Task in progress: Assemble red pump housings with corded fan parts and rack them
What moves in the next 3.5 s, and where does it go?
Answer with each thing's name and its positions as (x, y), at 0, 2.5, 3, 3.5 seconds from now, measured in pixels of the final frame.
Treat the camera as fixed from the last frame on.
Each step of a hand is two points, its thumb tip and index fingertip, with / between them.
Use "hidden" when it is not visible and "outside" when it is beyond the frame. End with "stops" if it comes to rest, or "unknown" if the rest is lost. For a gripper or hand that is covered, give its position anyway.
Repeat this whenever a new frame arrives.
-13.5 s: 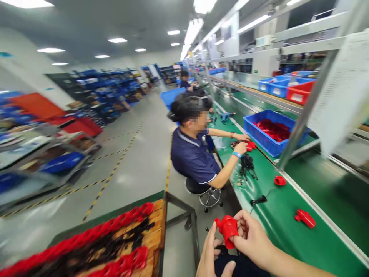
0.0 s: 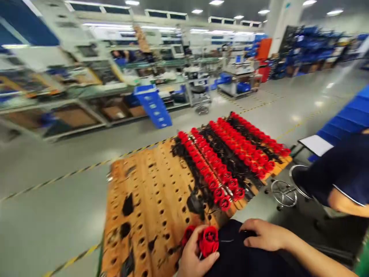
left hand: (214, 254)/(207, 231) outside unknown

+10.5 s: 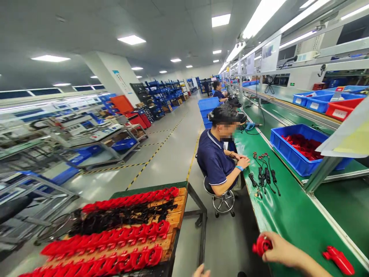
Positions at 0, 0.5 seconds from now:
red pump housing with cord: (262, 245) outside
right hand: (266, 258)/(260, 247) outside

